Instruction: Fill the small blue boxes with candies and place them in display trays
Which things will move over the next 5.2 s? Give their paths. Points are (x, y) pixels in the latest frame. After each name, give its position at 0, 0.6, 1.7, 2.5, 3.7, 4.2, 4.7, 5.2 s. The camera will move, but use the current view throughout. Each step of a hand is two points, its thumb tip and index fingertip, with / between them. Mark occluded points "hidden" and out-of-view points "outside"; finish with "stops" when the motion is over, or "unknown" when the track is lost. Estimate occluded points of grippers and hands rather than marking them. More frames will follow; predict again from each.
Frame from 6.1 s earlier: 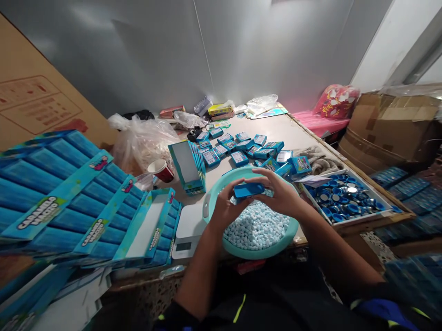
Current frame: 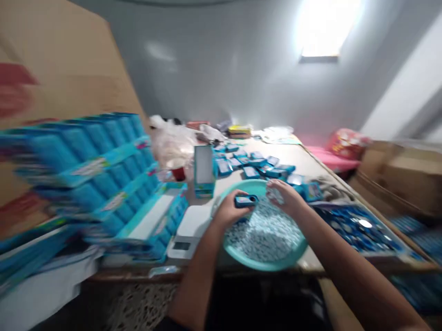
small blue candy box: (245, 201) (254, 203) (258, 203) (251, 206) hidden hidden (246, 203) (241, 197)
right hand: (263, 181)/(266, 185) (261, 179)/(265, 177) (264, 178)/(264, 189) (263, 181)/(263, 191) (254, 189)/(250, 185) (251, 189)/(258, 196) (253, 191)/(254, 193) (256, 204)/(252, 200)

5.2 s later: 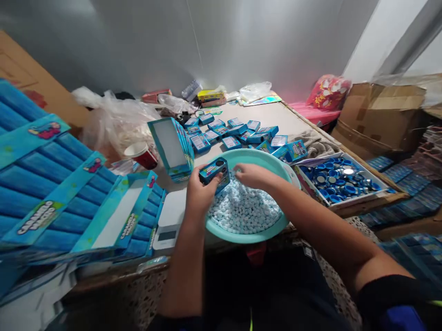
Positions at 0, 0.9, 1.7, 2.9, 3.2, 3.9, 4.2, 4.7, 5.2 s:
small blue candy box: (215, 175) (221, 176) (232, 181) stops
left hand: (221, 173)/(210, 165) (226, 178)/(218, 171) (241, 184)/(231, 175) (235, 181)/(230, 173) (235, 181)/(231, 173) (232, 177)/(230, 171) (232, 178)/(234, 170) stops
right hand: (234, 177)/(230, 174) (228, 185)/(231, 188) (238, 147)/(237, 149) (235, 160)/(232, 163) (232, 165)/(235, 170) (228, 161)/(231, 166) (223, 150)/(229, 159) (233, 137)/(223, 148) (235, 138)/(215, 150)

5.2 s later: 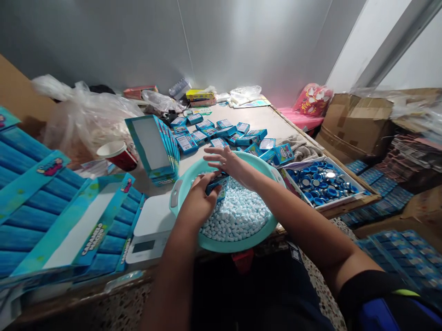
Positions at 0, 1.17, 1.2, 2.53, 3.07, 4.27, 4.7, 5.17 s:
small blue candy box: (218, 187) (212, 185) (211, 184) (128, 208) (151, 217) stops
left hand: (220, 186)/(221, 173) (216, 185)/(210, 179) (215, 183)/(208, 178) (134, 209)/(119, 215) (144, 254)/(125, 260) unknown
right hand: (222, 142)/(201, 153) (213, 156)/(209, 166) (213, 157)/(210, 167) (216, 206)/(216, 199) (224, 213)/(225, 212) (219, 199)/(220, 196) (217, 196)/(216, 196) (196, 230)/(188, 210)

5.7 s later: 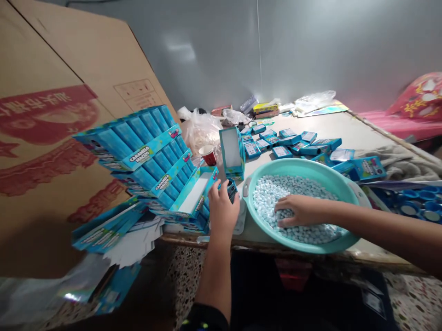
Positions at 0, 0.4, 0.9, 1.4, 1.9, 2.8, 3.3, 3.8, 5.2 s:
small blue candy box: (230, 192) (221, 179) (279, 186) (280, 185) (282, 185) (281, 184) (280, 185) stops
handful of pale blue candies: hidden hidden (301, 179) (289, 163) (294, 162) (291, 165) (292, 164) (287, 168) hidden
left hand: (235, 194)/(229, 181) (232, 181)/(210, 170) (284, 190)/(278, 176) (283, 191)/(279, 175) (284, 191)/(281, 175) (285, 191)/(283, 174) (285, 191)/(282, 175) (285, 191)/(282, 175) (282, 188)/(281, 176)
right hand: (277, 226)/(273, 215) (278, 208)/(279, 208) (295, 164)/(295, 173) (286, 145)/(286, 152) (291, 145)/(292, 151) (293, 145)/(291, 154) (295, 145)/(293, 153) (289, 146)/(287, 155) (280, 158)/(282, 167)

